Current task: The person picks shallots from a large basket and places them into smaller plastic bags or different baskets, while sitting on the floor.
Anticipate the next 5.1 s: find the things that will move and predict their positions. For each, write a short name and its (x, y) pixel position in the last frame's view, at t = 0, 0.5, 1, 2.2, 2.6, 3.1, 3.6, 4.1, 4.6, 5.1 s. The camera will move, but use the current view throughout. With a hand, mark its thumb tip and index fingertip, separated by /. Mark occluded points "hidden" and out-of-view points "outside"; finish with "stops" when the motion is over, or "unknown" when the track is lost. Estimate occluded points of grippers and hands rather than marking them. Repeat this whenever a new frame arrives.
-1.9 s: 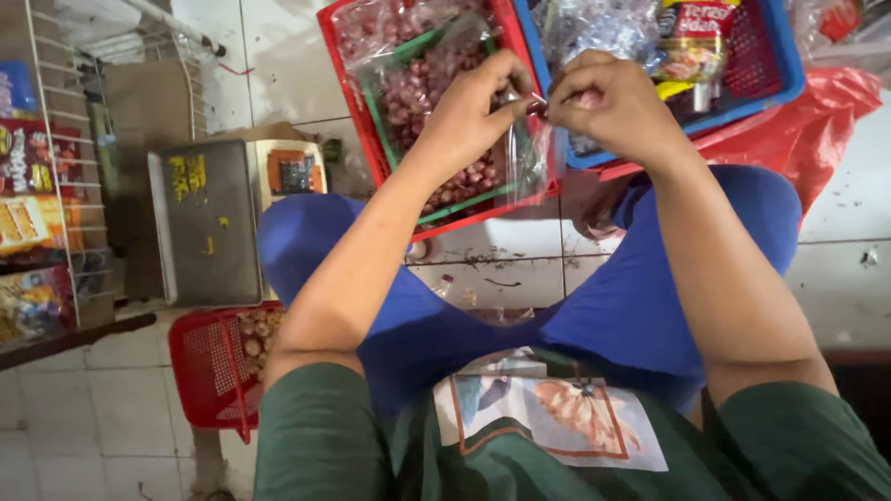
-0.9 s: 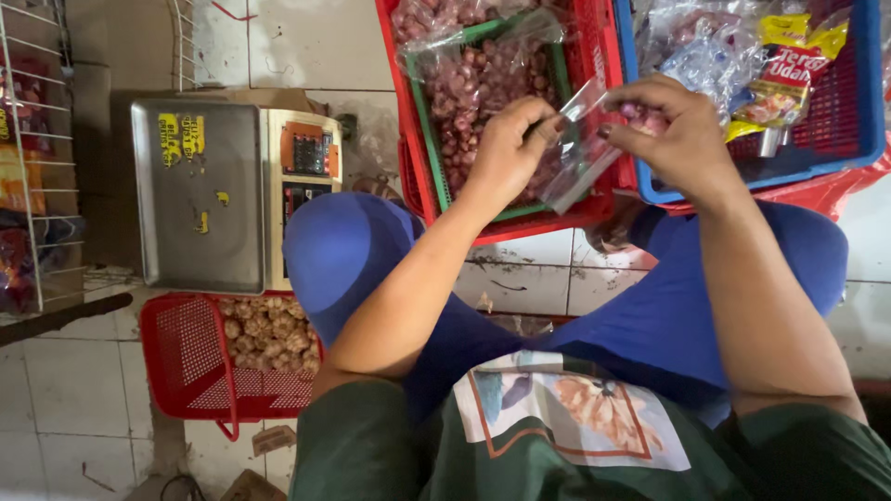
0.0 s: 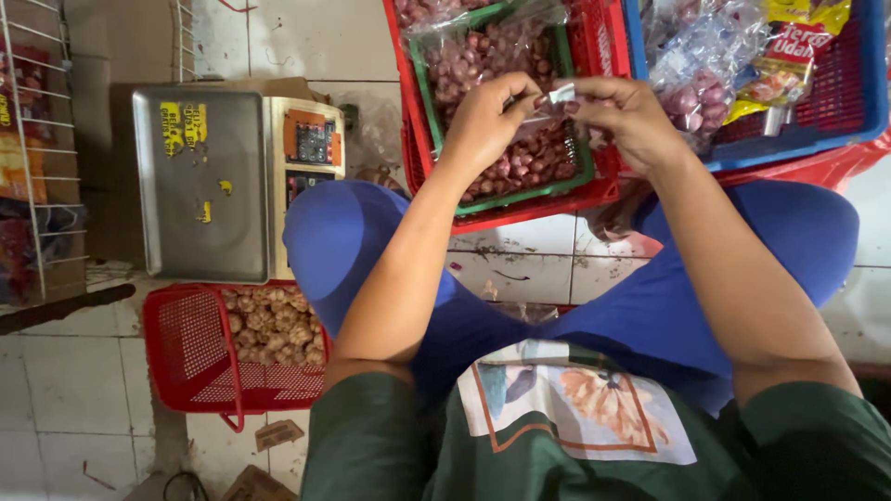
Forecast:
small clear plastic bag: (540, 122) (576, 105) (572, 154) (568, 154) (549, 143) (553, 117) (564, 99) (540, 131) (530, 137) (536, 127)
handful of shallots: (596, 122) hidden hidden (619, 100) (628, 89) (620, 99) (627, 82) (566, 130) (547, 121) (533, 146)
left hand: (540, 99)/(539, 98) (542, 96)/(557, 106) (567, 135)/(581, 127) (576, 111)/(579, 120) (554, 106)/(548, 103) (542, 87)/(528, 91) (547, 106)/(540, 92) (542, 98)/(549, 95) (531, 100)/(535, 98) (535, 97)/(542, 97)
right hand: (577, 114)/(565, 90) (553, 124)/(563, 133) (558, 99)/(577, 113) (586, 86)/(595, 90) (587, 95)/(596, 78) (594, 94)/(598, 89) (604, 81)/(607, 73) (576, 99)/(562, 100) (567, 102)/(554, 105) (553, 118)/(557, 89)

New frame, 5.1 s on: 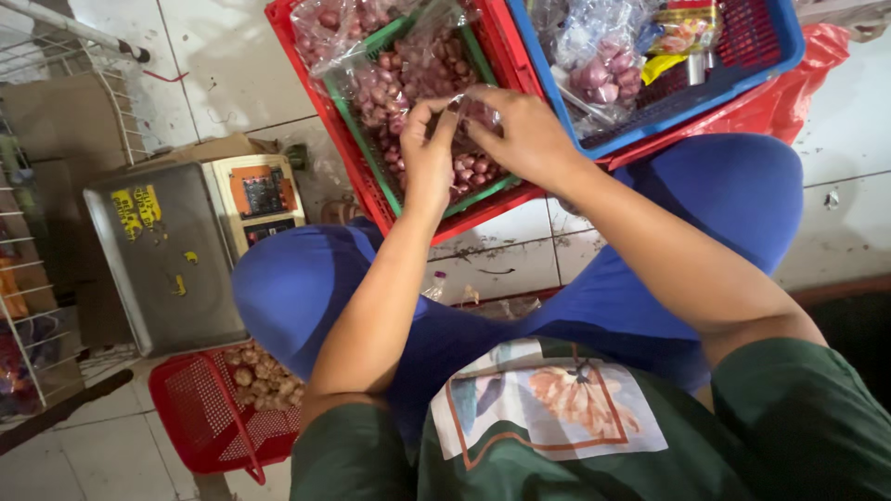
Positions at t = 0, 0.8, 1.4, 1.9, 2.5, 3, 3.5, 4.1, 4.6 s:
small clear plastic bag: (466, 136) (560, 121) (620, 74) (631, 89) stops
handful of shallots: (468, 156) (557, 128) (624, 68) (632, 90) stops
handful of shallots: hidden hidden hidden hidden hidden (454, 153) (479, 143) (497, 133) (500, 131)
left hand: (455, 110)/(461, 108) (426, 97)/(433, 87) (394, 102)/(399, 91) (376, 104)/(380, 93) (380, 111)/(380, 99) (408, 107)/(408, 97) (454, 113)/(473, 113) (471, 124)/(482, 120) (481, 129)/(478, 116)
right hand: (474, 127)/(471, 99) (631, 54)/(629, 48) (601, 72)/(591, 62) (432, 182)/(415, 167) (417, 169)/(416, 155) (444, 156)/(437, 150) (492, 119)/(479, 116) (497, 116)/(483, 119) (510, 101)/(482, 96)

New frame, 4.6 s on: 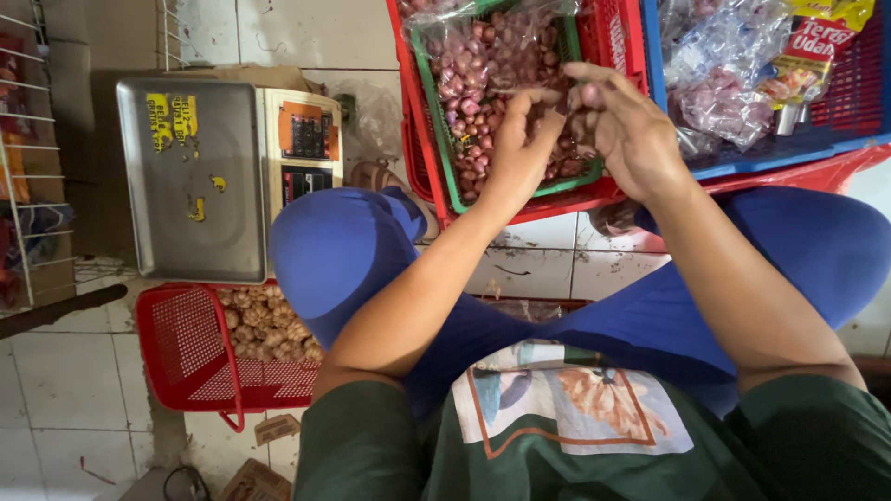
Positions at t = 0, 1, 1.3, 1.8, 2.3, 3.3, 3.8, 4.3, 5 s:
handful of shallots: (585, 122) (603, 114) (608, 114) (618, 112) (624, 123) (613, 119) (606, 118) (601, 139) (850, 63)
left hand: (558, 115)/(557, 100) (557, 108)/(567, 94) (564, 107)/(573, 80) (564, 110)/(566, 84) (574, 123)/(565, 105) (569, 116)/(584, 93) (565, 104)/(564, 70) (574, 80)/(591, 81) (693, 88)/(716, 51)
right hand: (607, 92)/(576, 80) (583, 109)/(591, 101) (577, 105)/(589, 95) (590, 104)/(594, 103) (593, 115)/(593, 107) (599, 115)/(600, 107) (614, 83)/(599, 71) (608, 96)/(602, 103) outside

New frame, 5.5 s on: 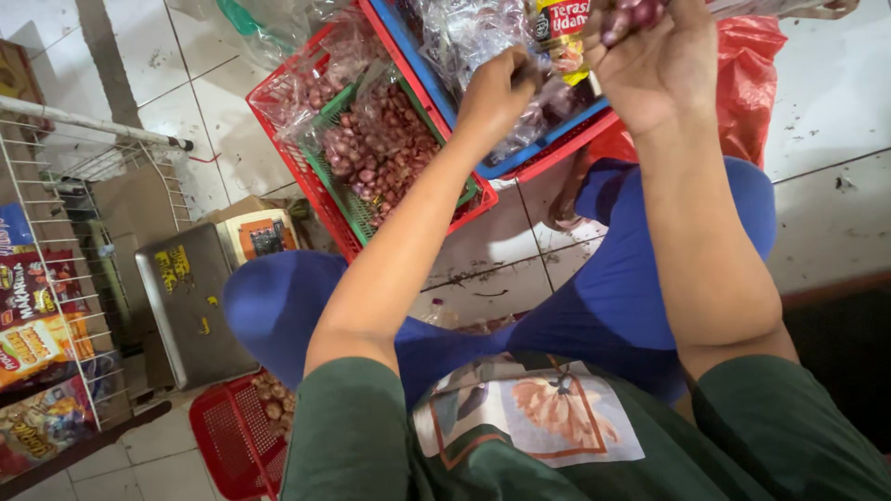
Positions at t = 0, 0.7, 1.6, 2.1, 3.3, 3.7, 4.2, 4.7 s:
handful of shallots: (631, 14) (623, 34) (600, 46) (592, 27) hidden (580, 104) (571, 108) (571, 108)
small clear plastic bag: (546, 92) (564, 64) (568, 92) (568, 83) (572, 79) (573, 95) (581, 111) (581, 111)
left hand: (535, 77)/(532, 71) (559, 24)/(560, 20) (550, 64)/(552, 62) (553, 62)/(556, 63) (514, 84)/(518, 76) (345, 152)/(350, 146) (388, 171)/(380, 164) (394, 178)/(388, 173)
right hand: outside/(659, 13) (590, 31)/(598, 36) (569, 61)/(572, 38) (573, 30)/(570, 27) (578, 61)/(572, 52) (466, 124)/(448, 119) (444, 227)/(432, 212) (404, 208)/(400, 184)

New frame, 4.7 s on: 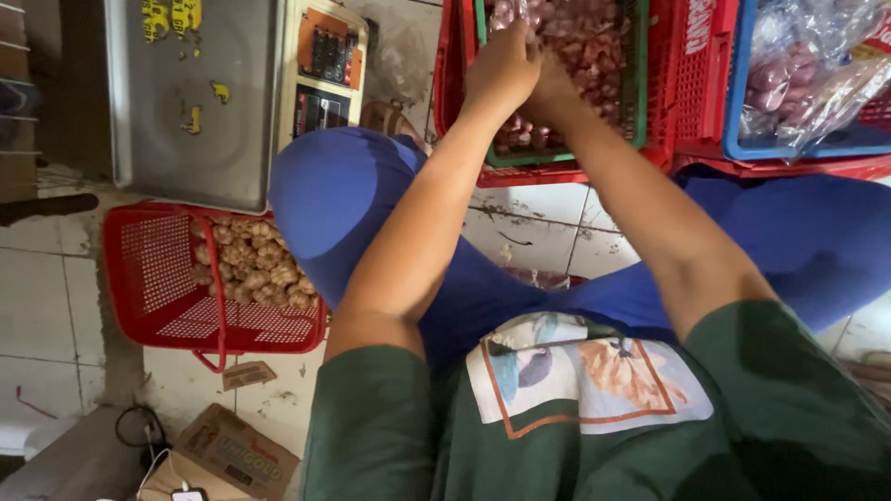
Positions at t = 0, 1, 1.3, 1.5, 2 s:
handful of shallots: hidden (575, 83) (604, 39) (648, 23) (679, 16)
left hand: (537, 46)/(528, 34) (563, 19)/(550, 21) outside/(610, 7) outside outside
right hand: (501, 88)/(507, 54) (565, 64)/(559, 53) (623, 21)/outside (689, 16)/outside (673, 47)/outside

